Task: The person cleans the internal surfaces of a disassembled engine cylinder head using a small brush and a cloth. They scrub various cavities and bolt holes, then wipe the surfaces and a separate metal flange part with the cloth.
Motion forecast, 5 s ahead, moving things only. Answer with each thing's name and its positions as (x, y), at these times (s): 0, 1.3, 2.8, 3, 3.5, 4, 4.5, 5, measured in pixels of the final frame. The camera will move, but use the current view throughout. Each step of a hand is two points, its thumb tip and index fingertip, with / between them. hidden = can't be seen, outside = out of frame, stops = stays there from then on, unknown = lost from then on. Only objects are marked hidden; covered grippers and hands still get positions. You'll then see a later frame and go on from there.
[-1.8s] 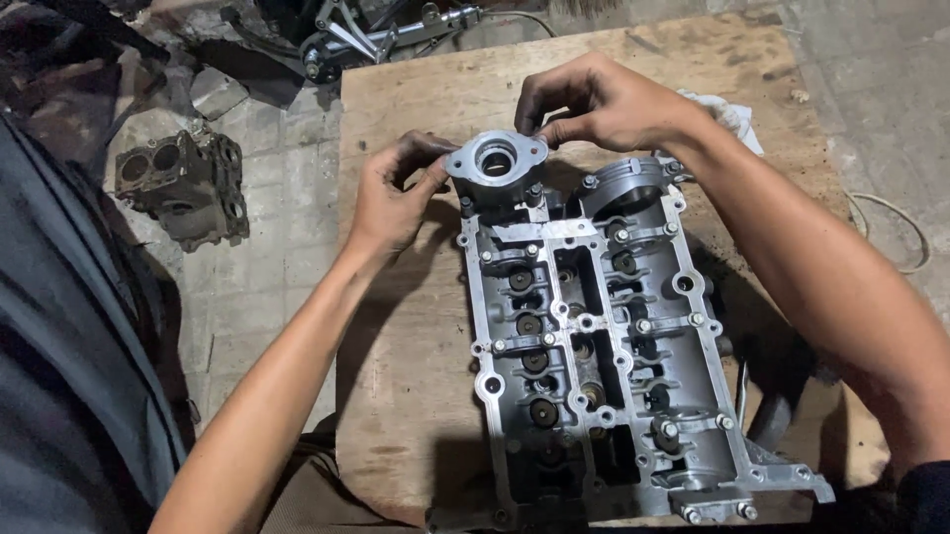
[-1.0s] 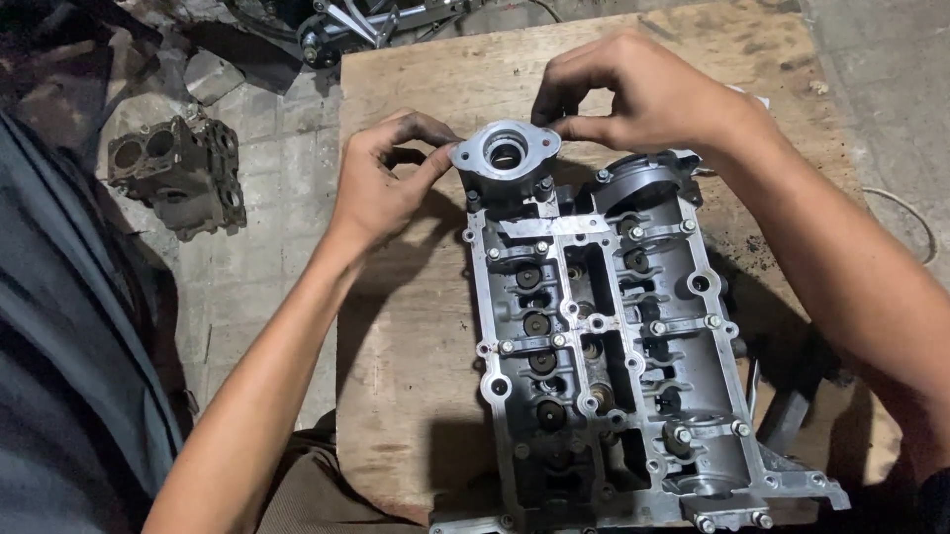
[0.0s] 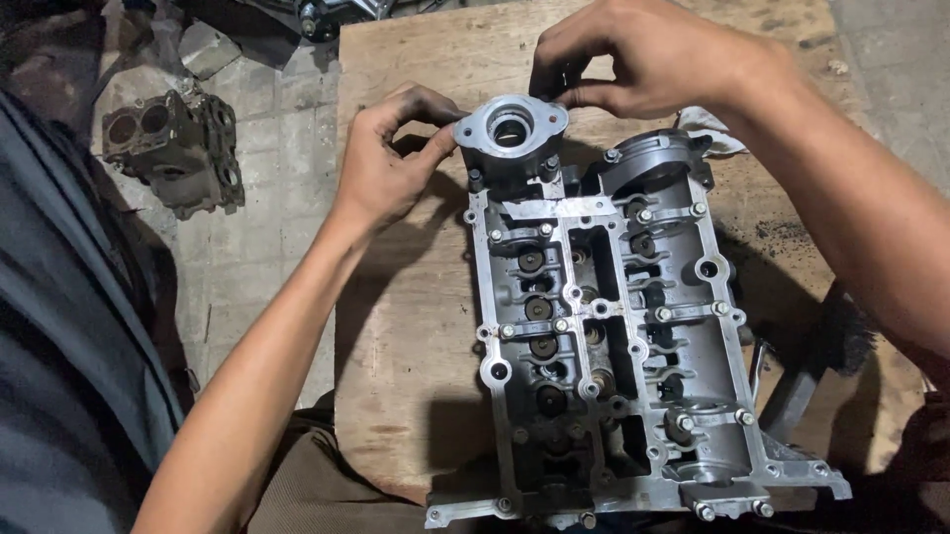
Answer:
metal flange housing with round bore: (511, 135) (500, 124) stops
left hand: (466, 132)/(460, 125) (440, 111)/(438, 132) (461, 125)/(461, 108) (461, 122)/(463, 105) (462, 122)/(461, 109) (458, 123)/(460, 110) (467, 125)/(461, 119) (468, 123)/(469, 112)
right hand: (577, 104)/(550, 95) (576, 98)/(555, 77) (569, 94)/(540, 75) (561, 91)/(549, 75) (561, 90)/(548, 73) (583, 102)/(556, 85) (566, 100)/(539, 86) (551, 103)/(531, 90)

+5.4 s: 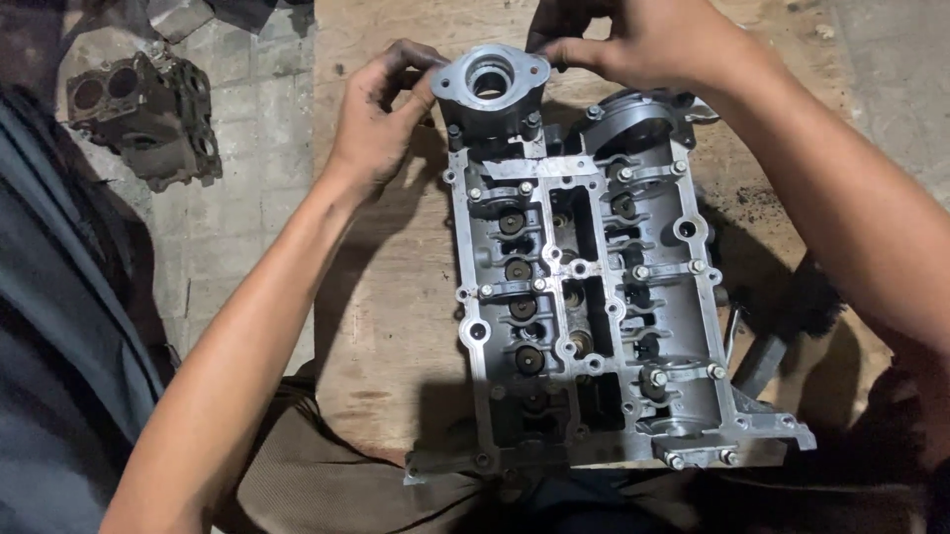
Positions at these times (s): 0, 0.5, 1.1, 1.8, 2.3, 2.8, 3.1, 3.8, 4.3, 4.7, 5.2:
aluminium engine cylinder head: (585, 294) (585, 294) (585, 294) (571, 300) (526, 264) (513, 262) (506, 279) (517, 219) (598, 222) stops
metal flange housing with round bore: (491, 86) (492, 89) (489, 85) (488, 79) (652, 65) (705, 102) (688, 110) (712, 331) (679, 389) (691, 377) (683, 382)
left hand: (448, 82)/(449, 71) (450, 88)/(446, 78) (398, 89)/(398, 80) (370, 445)/(381, 413) (303, 142)/(326, 117) (197, 315)/(225, 276) (426, 445)/(403, 432) (319, 111)/(304, 88) (405, 91)/(382, 40) (650, 436)/(628, 404) (651, 437)/(635, 440)
right hand: (545, 53)/(540, 37) (561, 73)/(540, 43) (554, 62)/(536, 46) (649, 134)/(664, 110) (704, 262)/(708, 227) (884, 6)/(803, 24) (743, 68)/(687, 99) (868, 367)/(748, 313) (787, 438)/(775, 399) (747, 423)/(776, 414) (744, 435)/(760, 413)

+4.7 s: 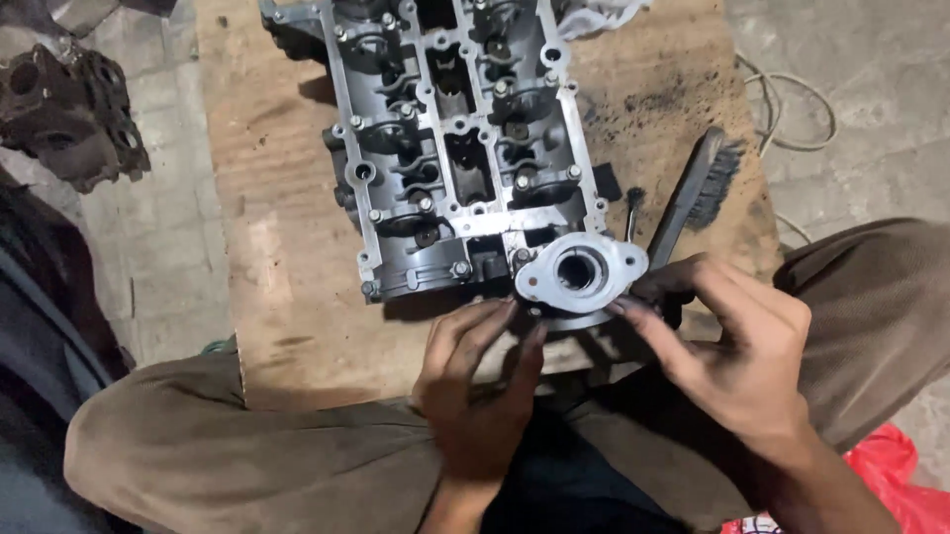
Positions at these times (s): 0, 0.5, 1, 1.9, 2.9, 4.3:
left hand: (543, 335)/(514, 305) (545, 336)/(523, 337) (542, 330)/(519, 333) (543, 333)/(519, 327) stops
right hand: (632, 310)/(654, 295) (630, 321)/(638, 295) (615, 320)/(650, 301) (628, 318)/(641, 301) stops

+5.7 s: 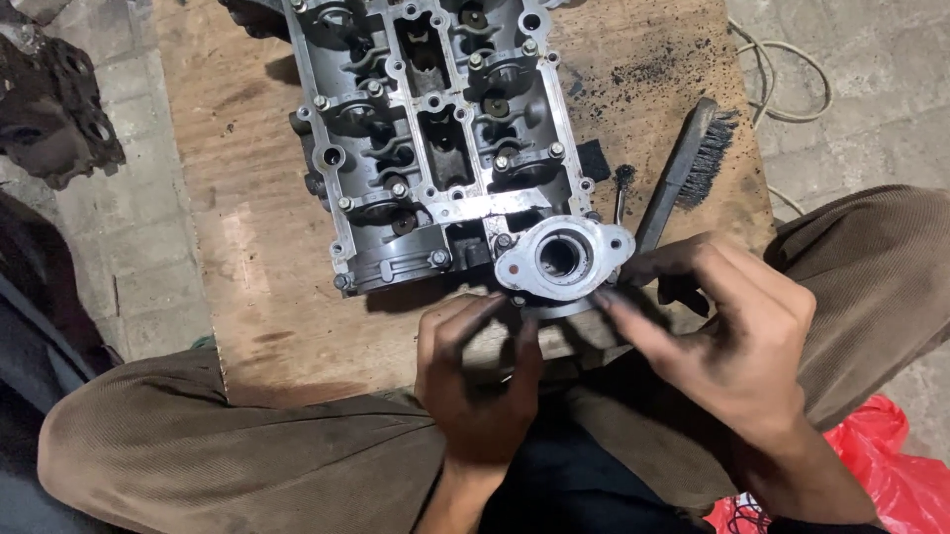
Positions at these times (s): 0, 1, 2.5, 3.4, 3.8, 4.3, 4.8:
left hand: (535, 328)/(496, 301) (510, 320)/(491, 306) (487, 242)/(502, 224) (483, 251)/(493, 240) (488, 265)/(490, 251) (487, 258)/(506, 234) (474, 270)/(523, 217)

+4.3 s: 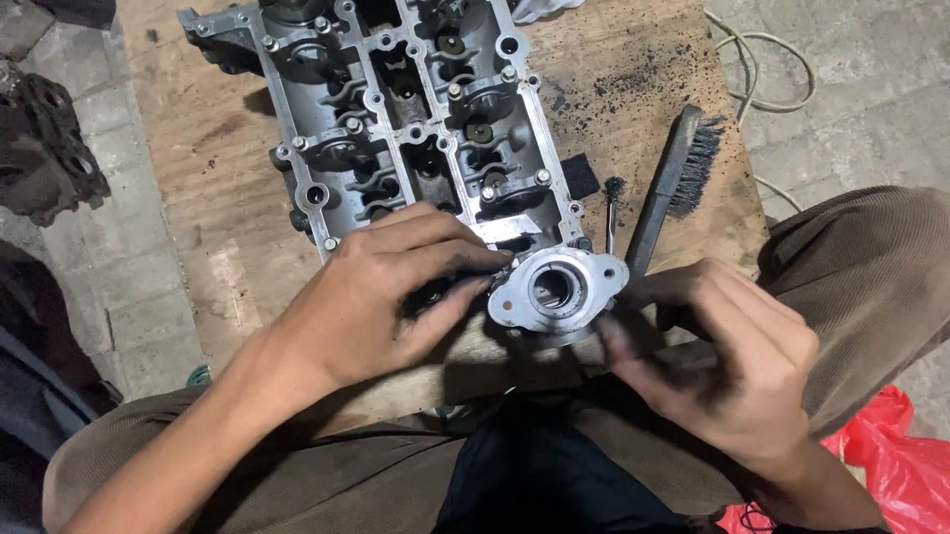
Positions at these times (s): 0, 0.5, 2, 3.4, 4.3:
left hand: (482, 288)/(499, 262) (469, 302)/(515, 246) (516, 364)/(532, 198) (514, 385)/(529, 195) (509, 379)/(533, 202)

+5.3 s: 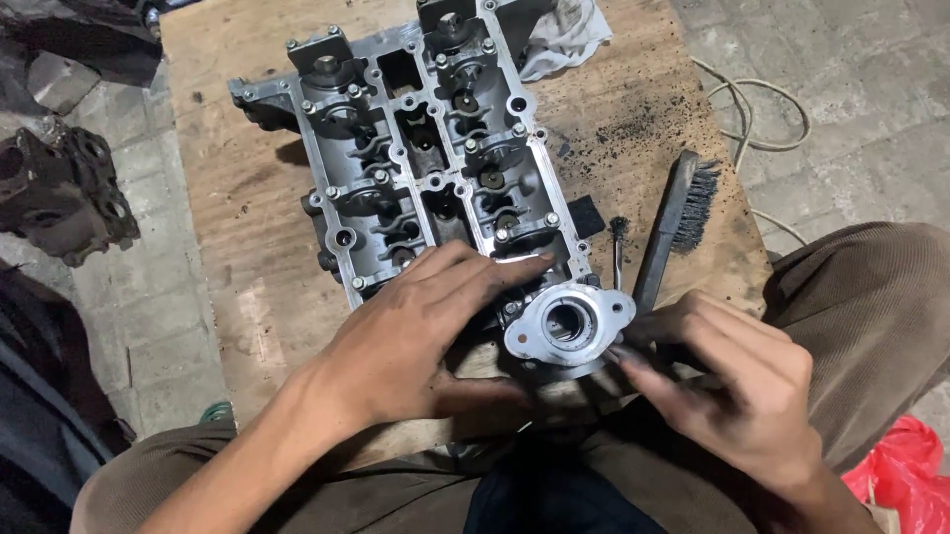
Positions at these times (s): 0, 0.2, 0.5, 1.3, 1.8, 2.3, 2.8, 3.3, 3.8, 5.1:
left hand: (528, 415)/(543, 258) (528, 427)/(544, 252) (529, 423)/(544, 247) (533, 379)/(504, 364) (545, 377)/(532, 378) (536, 368)/(528, 379) (536, 367)/(528, 378) (541, 366)/(533, 386) (535, 368)/(530, 395) (547, 346)/(525, 305)
right hand: (624, 360)/(646, 336) (628, 368)/(638, 331) (629, 362)/(641, 331) (627, 359)/(638, 331) (628, 362)/(641, 331) (633, 354)/(643, 326) (627, 352)/(645, 339) (635, 352)/(648, 324) (617, 345)/(646, 330) (599, 340)/(634, 281)

